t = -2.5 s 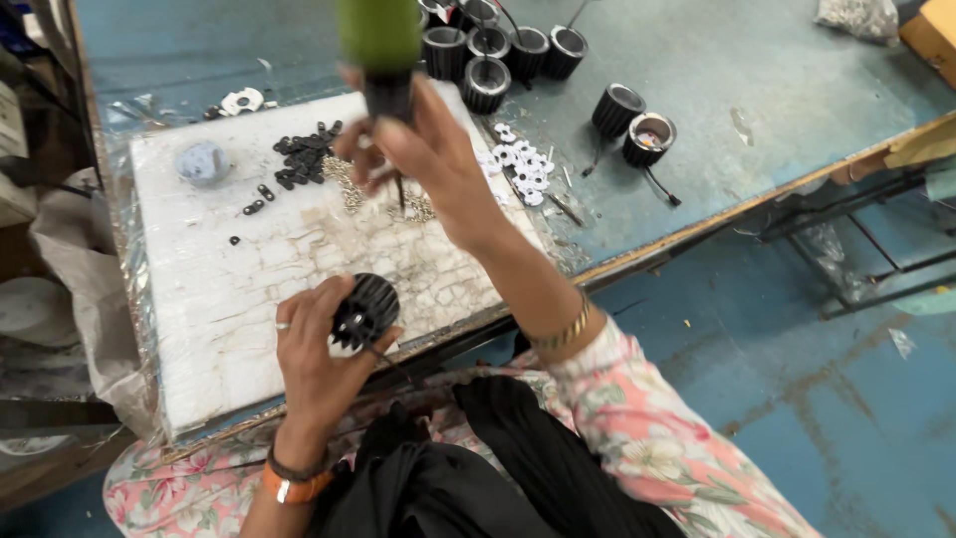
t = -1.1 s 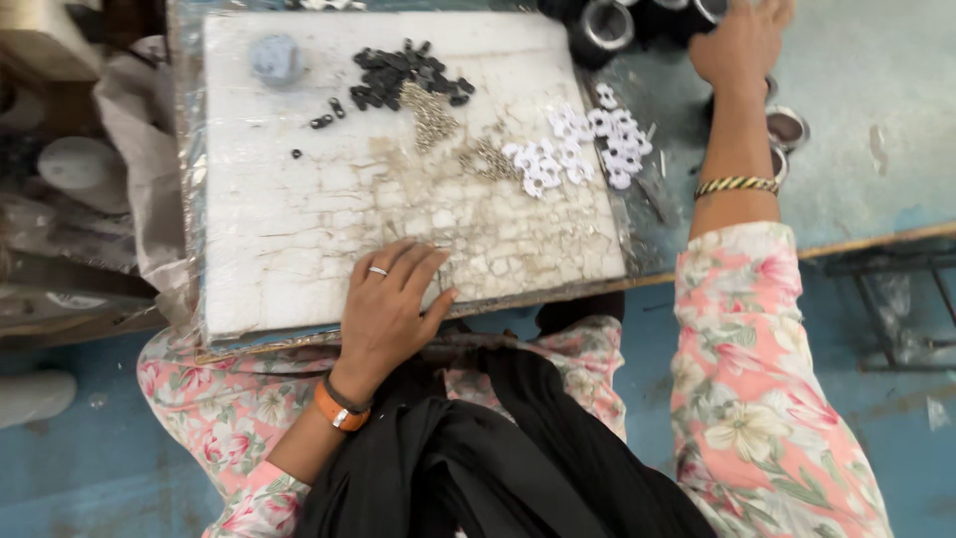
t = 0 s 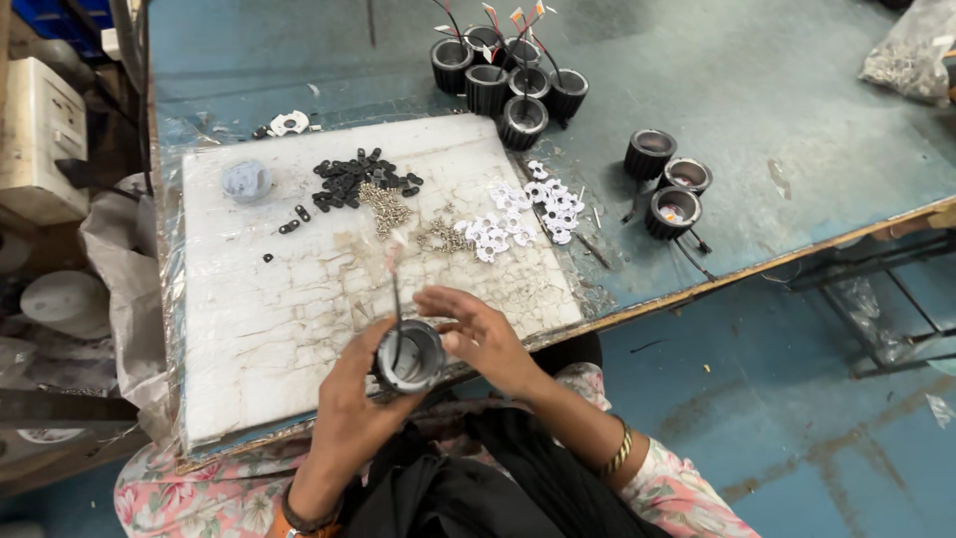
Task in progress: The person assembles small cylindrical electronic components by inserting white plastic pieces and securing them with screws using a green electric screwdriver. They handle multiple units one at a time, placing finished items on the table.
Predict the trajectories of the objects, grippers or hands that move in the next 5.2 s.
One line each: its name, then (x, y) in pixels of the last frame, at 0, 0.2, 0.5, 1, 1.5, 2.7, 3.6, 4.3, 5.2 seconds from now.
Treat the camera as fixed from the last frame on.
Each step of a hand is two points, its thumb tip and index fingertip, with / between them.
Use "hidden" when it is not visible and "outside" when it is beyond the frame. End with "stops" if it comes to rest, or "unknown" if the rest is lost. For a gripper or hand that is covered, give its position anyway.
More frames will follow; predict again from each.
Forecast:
black finned cylindrical housing: (408, 359) (430, 379) (418, 370) (416, 362) (405, 358) (386, 349) (384, 346) (398, 332) (403, 333)
left hand: (428, 382)/(391, 319) (437, 408)/(420, 334) (435, 396)/(408, 330) (413, 387)/(405, 324) (410, 382)/(395, 320) (384, 366)/(369, 312) (356, 359)/(411, 336) (413, 350)/(400, 332) (418, 340)/(412, 325)
right hand: (446, 345)/(422, 305) (429, 349)/(410, 333) (441, 379)/(435, 362) (422, 383)/(417, 368) (434, 373)/(433, 360) (423, 384)/(426, 345) (406, 348)/(388, 328) (425, 341)/(411, 315) (430, 325)/(415, 299)

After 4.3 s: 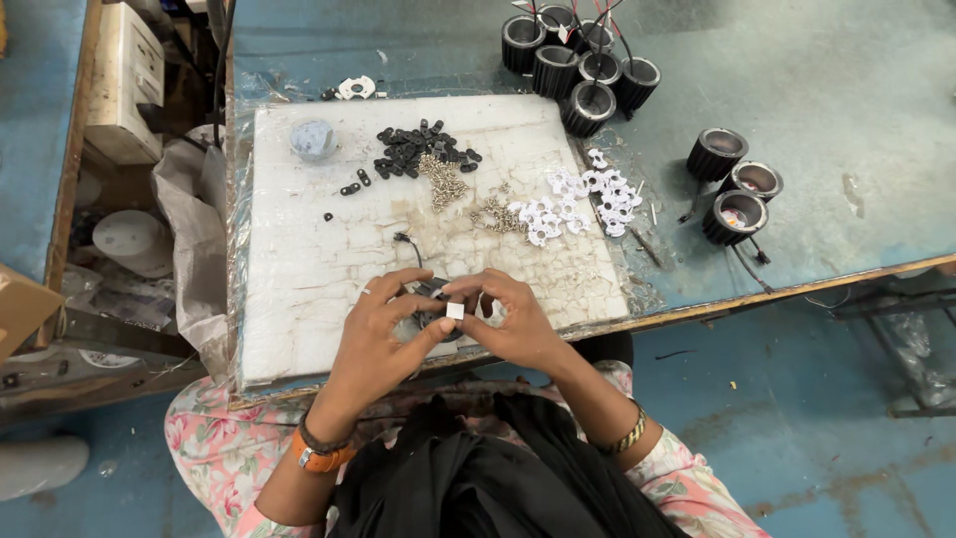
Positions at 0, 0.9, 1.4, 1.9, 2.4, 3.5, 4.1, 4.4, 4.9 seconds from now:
white plastic LED holder: hidden hidden hidden hidden hidden hidden (526, 215) (544, 204) (436, 271)
left hand: (450, 326)/(439, 306) (455, 317)/(450, 301) (467, 324)/(461, 306) (460, 316)/(454, 309) (447, 314)/(436, 312) (430, 309)/(427, 299) (432, 304)/(431, 293) (440, 302)/(437, 295) (434, 302)/(426, 295)
right hand: (460, 320)/(450, 292) (467, 305)/(456, 276) (474, 302)/(466, 274) (466, 302)/(457, 272) (464, 306)/(459, 277) (540, 203)/(546, 191) (522, 221)/(531, 207) (543, 202)/(545, 193) (448, 267)/(445, 250)

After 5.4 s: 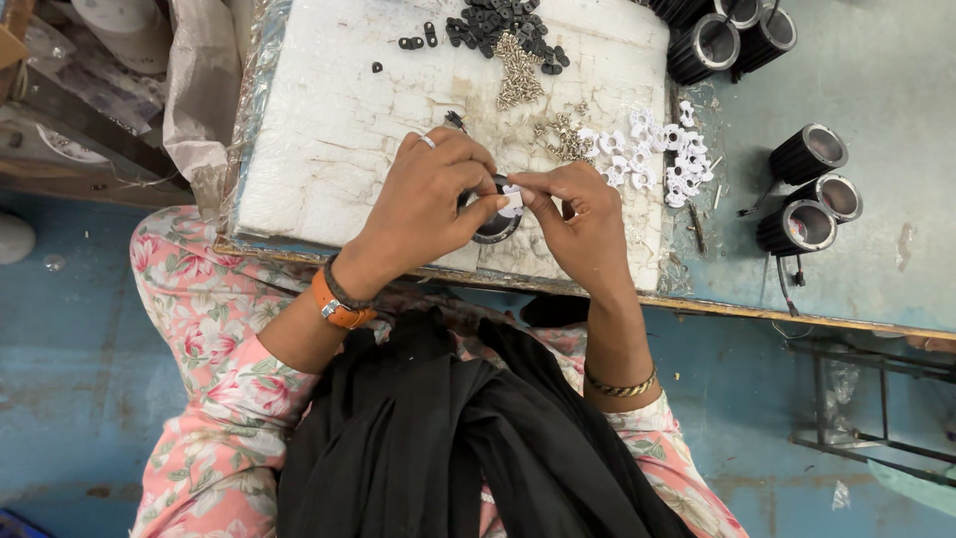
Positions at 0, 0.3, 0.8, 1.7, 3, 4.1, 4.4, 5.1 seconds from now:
black finned cylindrical housing: (493, 212) (493, 213) (484, 213) (491, 222) (468, 259) (468, 272) (443, 244) (441, 92)
white plastic LED holder: (511, 200) (511, 192) (503, 193) (514, 185) (468, 251) (456, 231) (417, 198) (437, 14)
left hand: (498, 204)/(482, 202) (497, 197)/(494, 194) (495, 194)/(492, 192) (504, 200)/(498, 194) (435, 255)/(444, 244) (434, 232)/(434, 230) (409, 203)/(408, 197) (415, 19)/(415, 24)
right hand: (523, 190)/(516, 176) (522, 187)/(518, 167) (518, 189)/(514, 170) (517, 190)/(514, 180) (497, 259)/(484, 244) (485, 241)/(471, 217) (495, 194)/(483, 159) outside

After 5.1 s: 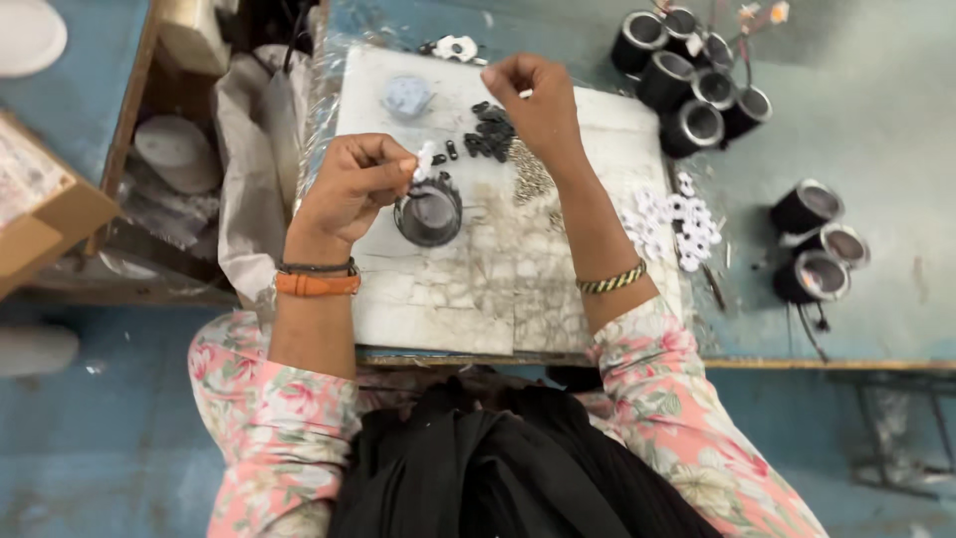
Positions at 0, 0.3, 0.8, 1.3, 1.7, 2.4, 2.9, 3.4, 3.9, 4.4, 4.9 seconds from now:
black finned cylindrical housing: (429, 212) (392, 225) (389, 221) (394, 216) (393, 216) (394, 214) (383, 215) stops
white plastic LED holder: (423, 160) (383, 139) (374, 129) (381, 125) (374, 123) (373, 124) (351, 131) (344, 130) (349, 129) stops
thin paste applicator stick: hidden hidden (423, 93) (430, 105) (436, 96) (436, 76) (405, 80) (377, 118) (378, 131) (375, 133) (375, 124)
left hand: (407, 164)/(407, 168) (370, 149)/(367, 158) (362, 142)/(360, 144) (368, 137)/(367, 139) (364, 139)/(363, 139) (359, 134)/(359, 136) (339, 138)/(342, 134) (334, 145)/(339, 143) stops
right hand: (486, 70)/(492, 73) (430, 126)/(427, 93) (430, 85)/(443, 84) (435, 101)/(448, 101) (439, 96)/(447, 101) (453, 80)/(450, 75) (430, 92)/(419, 81) (402, 122)/(392, 107) (391, 138)/(382, 120) (390, 142)/(382, 126) (400, 136)/(395, 122)

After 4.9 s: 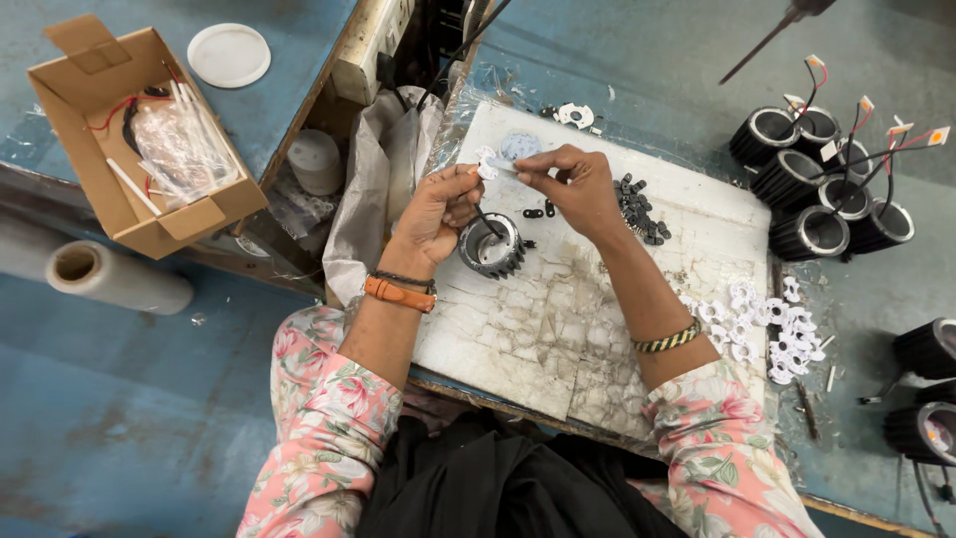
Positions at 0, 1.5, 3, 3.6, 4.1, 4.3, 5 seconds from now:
black finned cylindrical housing: (491, 245) (501, 248) (528, 353) (501, 340) (539, 351) (543, 357) (521, 363)
white plastic LED holder: (487, 163) (510, 171) (563, 344) (507, 347) hidden hidden hidden
left hand: (471, 175)/(475, 175) (499, 183)/(500, 190) (538, 350)/(532, 340) (480, 338)/(484, 326) (499, 353)/(500, 335) (512, 360)/(509, 344) (515, 351)/(504, 341)
right hand: (522, 179)/(521, 167) (561, 187)/(548, 152) (501, 398)/(569, 281) (477, 384)/(544, 282) (499, 377)/(579, 300) (500, 378)/(581, 308) (510, 390)/(537, 349)

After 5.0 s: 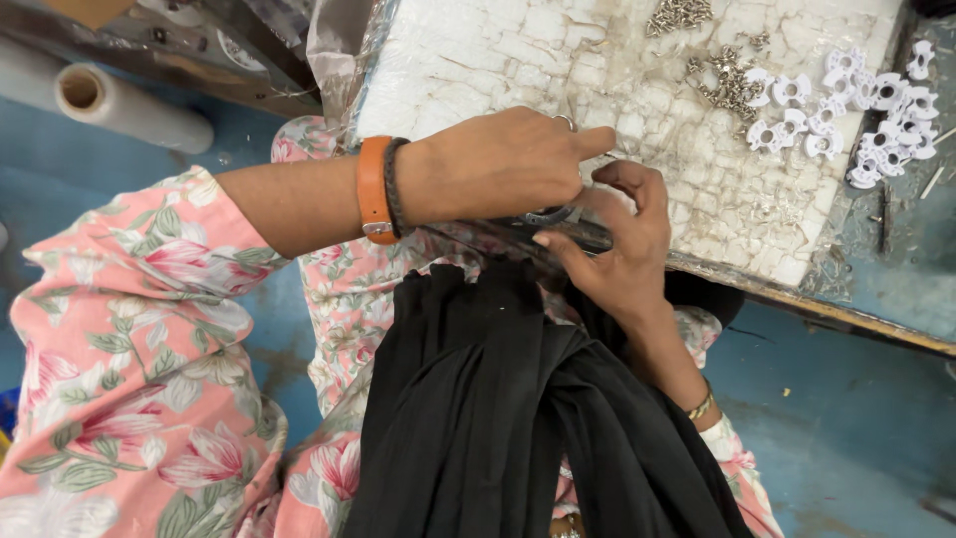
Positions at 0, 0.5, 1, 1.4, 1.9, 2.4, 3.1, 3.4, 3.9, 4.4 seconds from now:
black finned cylindrical housing: (553, 206) (543, 207) (546, 188) (541, 193) (538, 202) (567, 212) (582, 232) (584, 227) (540, 171) (543, 172)
white plastic LED holder: hidden hidden (534, 191) (533, 196) (543, 197) (565, 205) (581, 220) (583, 215) (535, 171) (540, 175)
left hand: (545, 191)/(531, 178) (547, 189)/(542, 173) (495, 235)/(519, 214) (504, 224)/(513, 210) (499, 226)/(507, 220) (512, 232)/(508, 225) (528, 246)/(519, 236) (530, 237)/(521, 227) (510, 197)/(522, 188) (509, 201)/(512, 189)
right hand: (537, 237)/(575, 189) (535, 238)/(543, 204) (536, 237)/(543, 206) (541, 240)/(541, 207) (546, 255)/(555, 206) (631, 164)/(574, 170) (606, 130)/(581, 145) (612, 127)/(588, 132) (653, 171)/(678, 119) (635, 180)/(667, 128)

